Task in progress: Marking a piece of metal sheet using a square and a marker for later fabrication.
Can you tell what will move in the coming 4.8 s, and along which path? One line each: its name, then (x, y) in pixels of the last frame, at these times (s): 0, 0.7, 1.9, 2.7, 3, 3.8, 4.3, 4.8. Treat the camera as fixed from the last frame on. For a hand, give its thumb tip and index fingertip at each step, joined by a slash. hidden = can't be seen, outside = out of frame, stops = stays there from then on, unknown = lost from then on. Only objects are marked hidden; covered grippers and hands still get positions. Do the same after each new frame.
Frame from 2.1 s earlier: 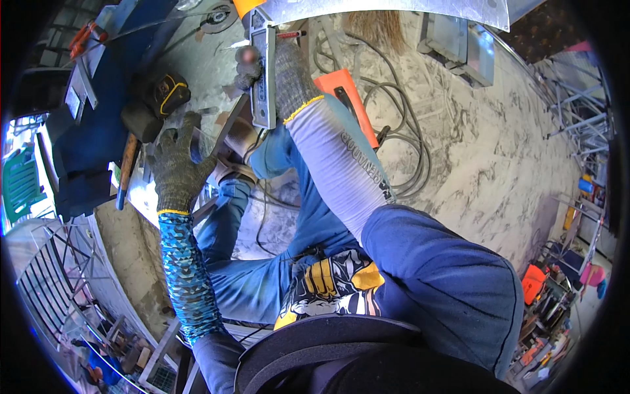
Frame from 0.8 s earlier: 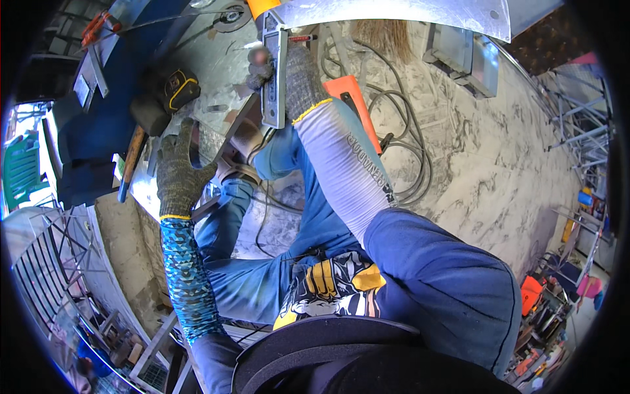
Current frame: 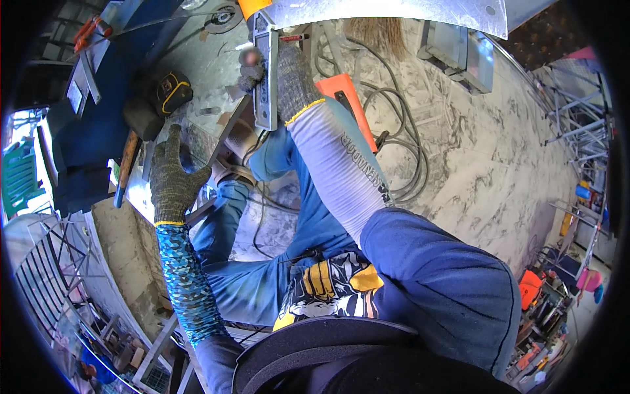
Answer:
steel try square: (343, 9) (345, 9) (333, 9) (331, 7) outside outside outside outside
white and red marker: (287, 38) (289, 38) (274, 41) (277, 40) (270, 41) (249, 46) (264, 36) (260, 38)
small rectangular metal sheet: (186, 158) (174, 175) (165, 191) (165, 191) (165, 191) (165, 191) (173, 190) (170, 198)
left hand: (203, 166)/(176, 124) (180, 198)/(170, 188) (159, 214)/(151, 208) (161, 212)/(155, 207) (163, 211)/(156, 207) (177, 200)/(161, 194) (218, 147)/(182, 115) (191, 220)/(160, 180)
right hand: (266, 33)/(259, 43) (271, 37)/(257, 46) (254, 39)/(242, 47) (261, 32)/(244, 45) (266, 30)/(248, 46) (271, 23)/(258, 38) (280, 23)/(274, 36) (279, 19)/(269, 36)

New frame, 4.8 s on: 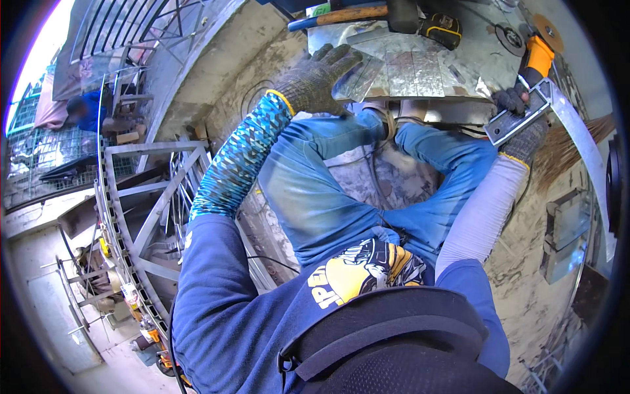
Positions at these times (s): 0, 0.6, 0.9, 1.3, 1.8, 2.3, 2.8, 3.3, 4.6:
steel try square: (574, 123) (576, 124) (577, 130) (607, 153) (503, 231) (478, 195) (477, 180) (480, 183) (467, 183)
white and red marker: (527, 87) (517, 81) (518, 80) (573, 130) (553, 261) (543, 210) (548, 188) (540, 201) (501, 196)
small rectangular metal sheet: (349, 76) (348, 80) (342, 77) (363, 99) (464, 199) (467, 203) (480, 187) stops
left hand: (342, 108)/(361, 57) (351, 109)/(369, 56) (350, 106)/(347, 43) (342, 91)/(345, 80) (441, 185)/(451, 176) (442, 173)/(451, 171) (456, 158)/(462, 154) (444, 193)/(459, 173) (448, 187)/(463, 171)
right hand: (546, 96)/(532, 94) (539, 92)/(530, 88) (538, 90)/(528, 88) (574, 117)/(564, 121) (546, 239)/(548, 232) (533, 202)/(535, 197) (532, 186)/(538, 177) (534, 177)/(545, 171) (488, 182)/(502, 168)

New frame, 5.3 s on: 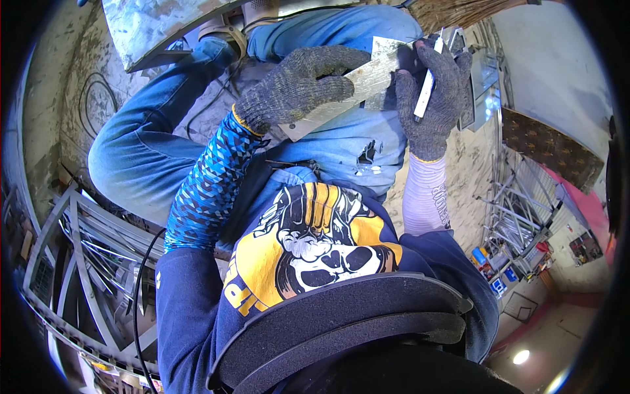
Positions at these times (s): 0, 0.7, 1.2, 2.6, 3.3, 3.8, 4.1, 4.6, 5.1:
white and red marker: (428, 83) (428, 82) (428, 80) (446, 69) (451, 68) (431, 51) (432, 51) (429, 47) (457, 37)
right hand: (403, 68)/(421, 50) (402, 69)/(421, 49) (402, 69)/(421, 49) (422, 64)/(423, 50) (435, 61)/(430, 49) (403, 53)/(401, 45) (406, 51)/(401, 43) (401, 48)/(400, 48) (435, 29)/(430, 31)

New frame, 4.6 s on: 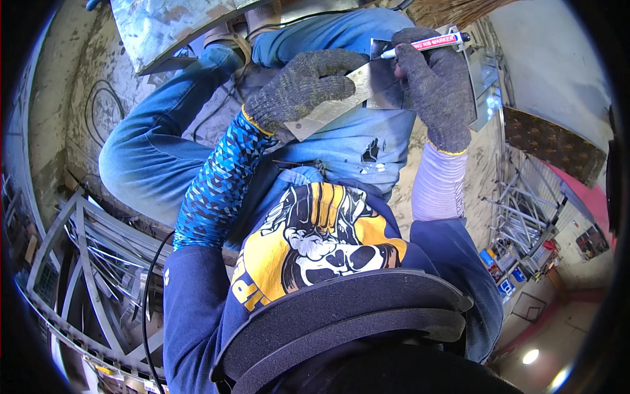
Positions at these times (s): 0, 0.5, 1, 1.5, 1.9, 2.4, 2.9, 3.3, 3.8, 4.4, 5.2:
steel try square: (378, 75) (380, 75) (381, 75) (381, 75) (383, 74) (390, 70) (395, 102) (397, 104) (398, 85) (387, 75) (389, 75)
white and red marker: (424, 45) (450, 34) (460, 41) (424, 44) (433, 40) (500, 72) (483, 109) (481, 117) (481, 99) (479, 80) (476, 83)
right hand: (398, 48)/(397, 48) (429, 28)/(425, 30) (440, 36)/(436, 32) (400, 49)/(396, 44) (410, 40)/(407, 39) (484, 57)/(486, 48) (471, 101)/(469, 94) (469, 109)/(468, 101) (464, 91)/(461, 85) (462, 71)/(461, 65) (467, 74)/(471, 66)

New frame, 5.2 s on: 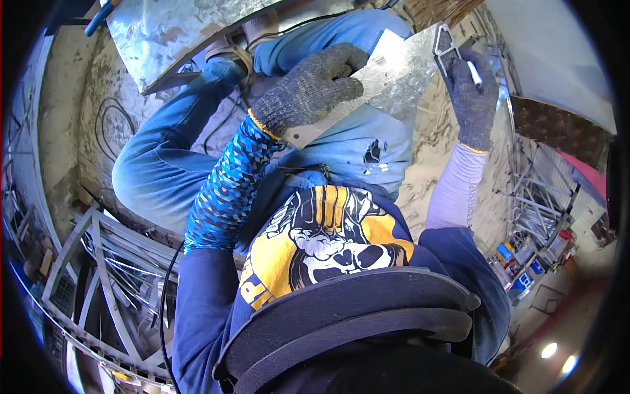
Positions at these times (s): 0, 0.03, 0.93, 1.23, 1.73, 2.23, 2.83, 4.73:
white and red marker: (474, 73) (479, 79) (410, 91) (426, 103) (429, 92) stops
left hand: (366, 92)/(373, 71) (368, 92)/(374, 71) (353, 84)/(362, 63) (356, 85)/(361, 65) stops
right hand: (463, 64)/(467, 56) (466, 66)/(471, 57) (392, 84)/(404, 65) (405, 95)/(425, 82) (412, 85)/(424, 70) stops

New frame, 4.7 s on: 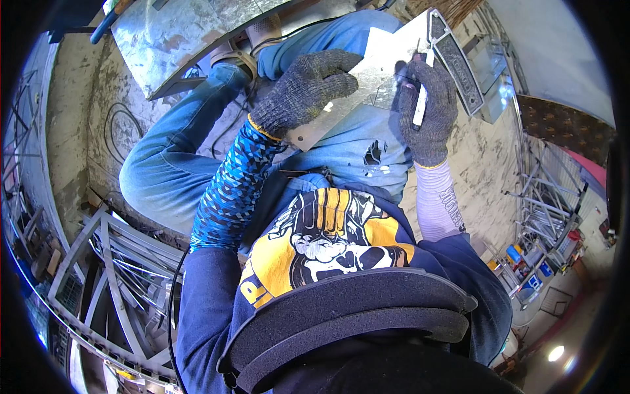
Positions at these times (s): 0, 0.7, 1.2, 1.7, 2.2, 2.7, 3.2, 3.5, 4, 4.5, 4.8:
white and red marker: (423, 90) (425, 88) (466, 94) (422, 24) (404, 21) (399, 17) (410, 5) (421, 1) (422, 1) (406, 8) (416, 7)
right hand: (409, 82)/(418, 65) (410, 82)/(417, 63) (447, 76)/(449, 56) (397, 29)/(400, 22) (382, 32)/(388, 23) (379, 30)/(382, 26) (402, 9)/(404, 10) (415, 3)/(419, 5) (417, 5)/(423, 10) (398, 18)/(396, 20) (409, 11)/(406, 13)

